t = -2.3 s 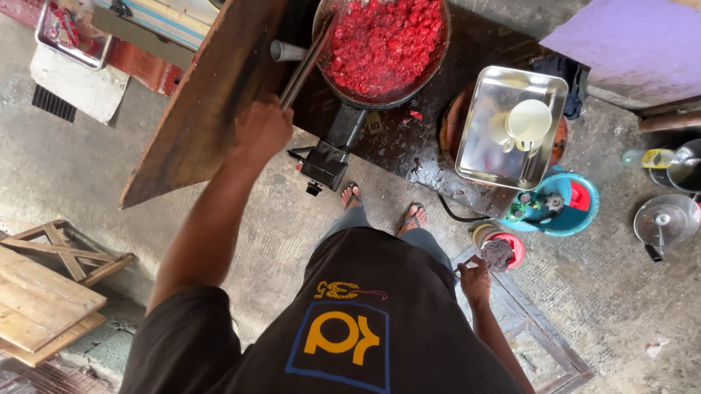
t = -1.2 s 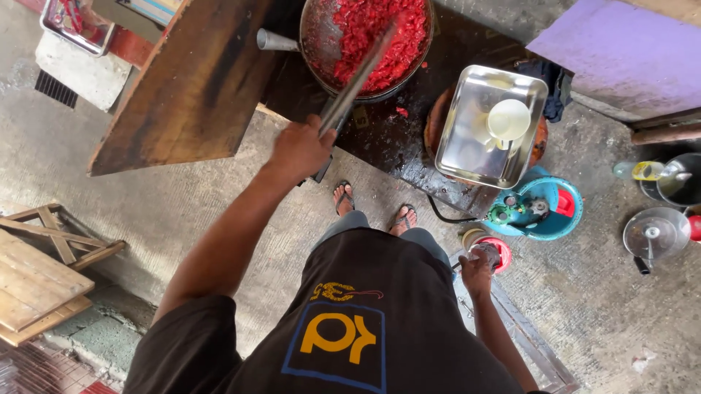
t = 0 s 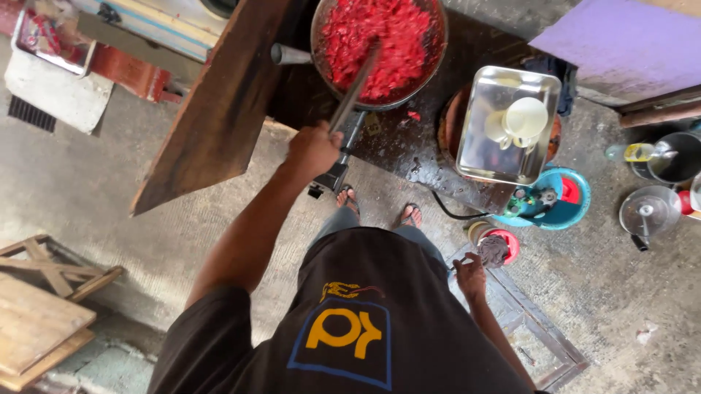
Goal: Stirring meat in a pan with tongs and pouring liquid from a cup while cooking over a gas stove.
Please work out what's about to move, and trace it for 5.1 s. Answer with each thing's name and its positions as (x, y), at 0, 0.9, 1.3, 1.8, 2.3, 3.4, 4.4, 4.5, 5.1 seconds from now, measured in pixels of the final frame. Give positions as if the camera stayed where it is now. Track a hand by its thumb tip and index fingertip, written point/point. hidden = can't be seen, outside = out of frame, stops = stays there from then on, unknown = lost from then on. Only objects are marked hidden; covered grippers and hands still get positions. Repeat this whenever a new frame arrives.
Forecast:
long metal tongs: (354, 88) (335, 97) (365, 83) (365, 100) (366, 77) (383, 75) (366, 95) (364, 81) (280, 220)
left hand: (340, 143)/(324, 141) (313, 143)/(291, 137) (349, 129)/(330, 129) (349, 149)/(328, 152) (365, 128)/(343, 128) (375, 126)/(354, 130) (353, 150)/(329, 146) (346, 147)/(323, 146) (263, 277)/(256, 274)
right hand: (455, 261)/(466, 257) (468, 264)/(480, 259) (472, 257)/(482, 252) (480, 269)/(491, 263) (497, 262)/(507, 254) (505, 267)/(514, 262) (483, 279)/(495, 272) (470, 286)/(480, 281) (399, 355)/(394, 340)

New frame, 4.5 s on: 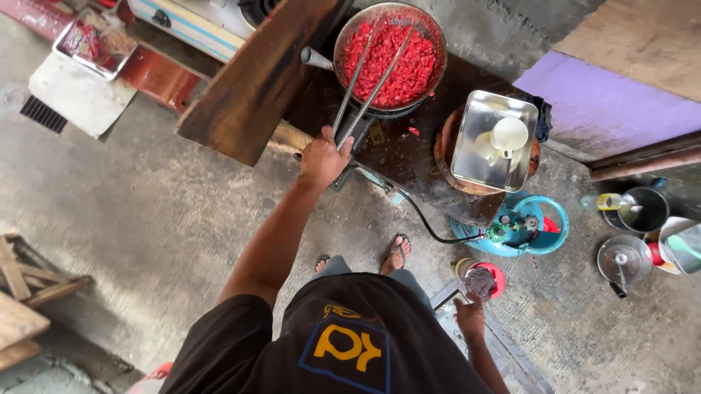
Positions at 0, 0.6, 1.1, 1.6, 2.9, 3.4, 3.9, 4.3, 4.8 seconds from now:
long metal tongs: (370, 82) (276, 210) (256, 273) (296, 250) (283, 254) (278, 261) stops
left hand: (349, 139)/(328, 138) (252, 264)/(244, 263) (251, 297)/(241, 300) (281, 276)/(271, 263) (266, 285)/(256, 278) (261, 290)/(251, 287) stops
right hand: (456, 297)/(466, 294) (382, 367)/(378, 352) outside/(337, 367) (370, 387)/(352, 357) outside/(332, 368) outside/(330, 364) stops

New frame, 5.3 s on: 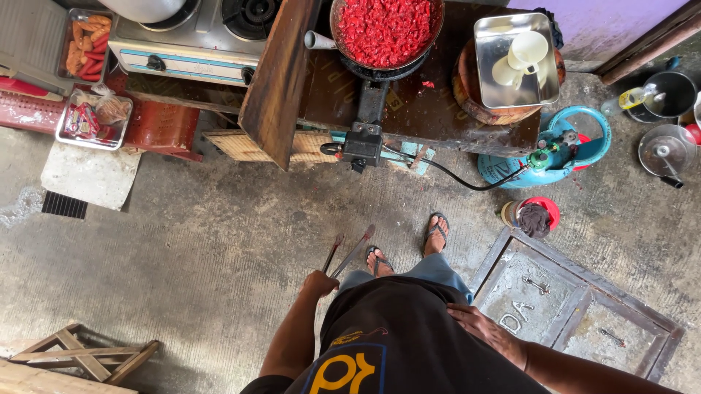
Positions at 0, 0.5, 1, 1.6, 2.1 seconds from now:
long metal tongs: (343, 254) (343, 255) (330, 275) (329, 360) (319, 350)
small red piece of meat: (428, 83) (428, 83) (428, 83) (407, 178) (350, 272)
left hand: (337, 289)/(324, 286) (338, 289)/(324, 287) (333, 311)/(311, 309) outside (331, 383)/(329, 393)
right hand: (461, 342)/(453, 317) (466, 344)/(454, 316) (454, 173)/(459, 145) (428, 116)/(412, 110) (490, 295)/(496, 286)

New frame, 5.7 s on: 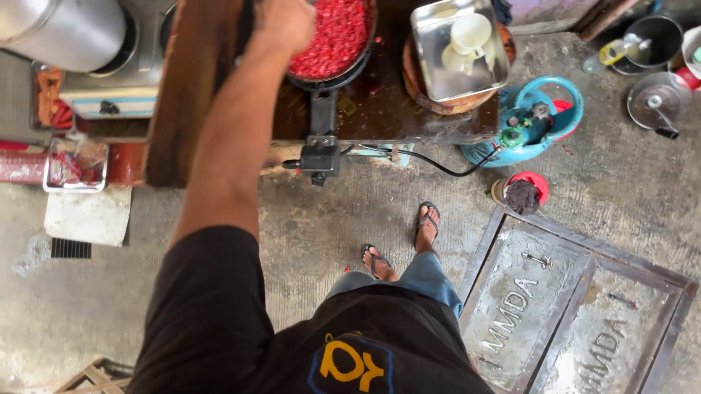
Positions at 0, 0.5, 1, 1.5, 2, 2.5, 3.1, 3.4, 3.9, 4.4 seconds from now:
long metal tongs: hidden hidden (340, 28) (269, 103) (266, 84) (331, 35) (313, 54) (292, 60) (307, 48) (317, 38)

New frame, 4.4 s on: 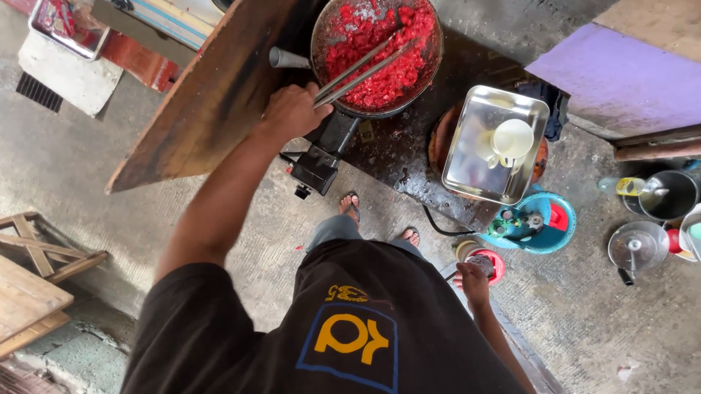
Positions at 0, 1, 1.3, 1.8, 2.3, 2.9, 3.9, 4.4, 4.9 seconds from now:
long metal tongs: (361, 69) (304, 94) (313, 97) (343, 83) (356, 78) (319, 101) (318, 79) (346, 82) (356, 67)
left hand: (330, 106)/(310, 89) (291, 122)/(261, 113) (294, 124)/(260, 117) (323, 117)/(293, 101) (335, 109)/(313, 95) (303, 127)/(278, 110) (293, 108)/(270, 97) (332, 118)/(296, 87) (335, 99)/(311, 79)
right hand: (457, 260)/(461, 262) (467, 264)/(462, 267) (469, 267)/(465, 268) (470, 269)/(466, 272) (463, 275)/(459, 278) (463, 265)/(461, 267) (468, 266)/(464, 267) (470, 280)/(467, 282) (468, 272)/(465, 273)

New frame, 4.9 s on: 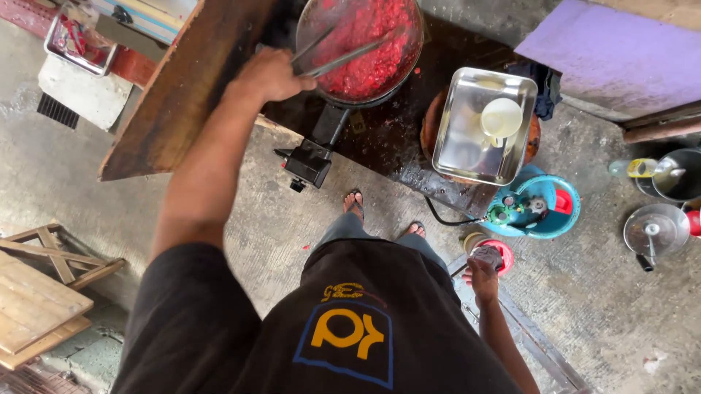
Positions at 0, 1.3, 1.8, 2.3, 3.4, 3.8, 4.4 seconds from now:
long metal tongs: (334, 51) (315, 76) (315, 77) (331, 78) (302, 87) (308, 82) (306, 87)
left hand: (315, 84)/(292, 68) (302, 114)/(287, 110) (297, 117)/(283, 117) (312, 116)/(296, 113) (283, 127)/(268, 124) (288, 124)/(268, 124) (276, 109)/(267, 104)

